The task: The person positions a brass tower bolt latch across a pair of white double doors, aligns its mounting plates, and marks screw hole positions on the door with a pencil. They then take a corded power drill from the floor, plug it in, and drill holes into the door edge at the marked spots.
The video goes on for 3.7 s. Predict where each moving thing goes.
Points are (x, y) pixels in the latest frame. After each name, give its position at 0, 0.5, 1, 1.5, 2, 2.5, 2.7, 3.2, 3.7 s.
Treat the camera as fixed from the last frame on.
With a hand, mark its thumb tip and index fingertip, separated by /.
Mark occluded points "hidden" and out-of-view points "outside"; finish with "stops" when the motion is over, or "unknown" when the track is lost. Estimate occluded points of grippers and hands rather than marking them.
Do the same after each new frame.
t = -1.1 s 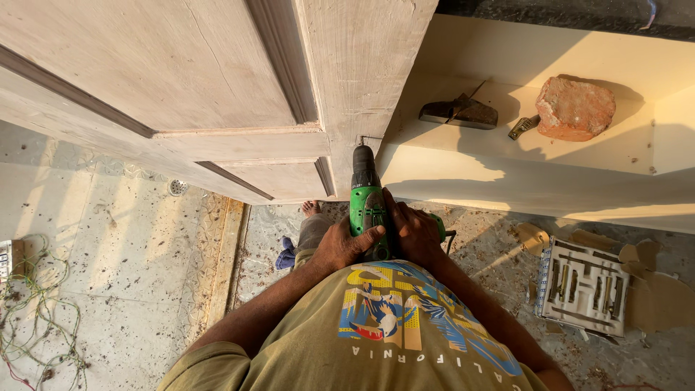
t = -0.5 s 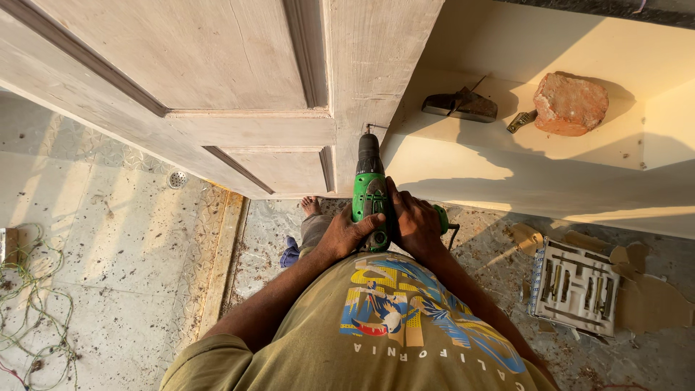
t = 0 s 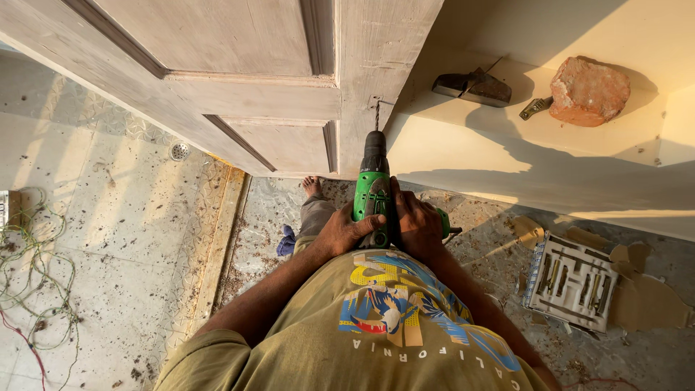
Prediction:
green corded power drill: (374, 193) (371, 194) (367, 187) (371, 173) (372, 174) (369, 198) (366, 201) (367, 197) (370, 197)
left hand: (381, 220)/(370, 211) (379, 221)/(369, 211) (370, 209)/(367, 205) (375, 195)/(372, 188) (375, 194)/(375, 189) (370, 219)/(369, 214) (367, 220)/(368, 219) (370, 218)/(366, 214) (374, 217)/(368, 214)
right hand: (385, 218)/(396, 178) (384, 218)/(395, 177) (387, 207)/(391, 170) (394, 191)/(394, 156) (393, 194)/(396, 155) (387, 221)/(393, 181) (384, 226)/(388, 186) (385, 221)/(391, 181) (387, 222)/(392, 180)

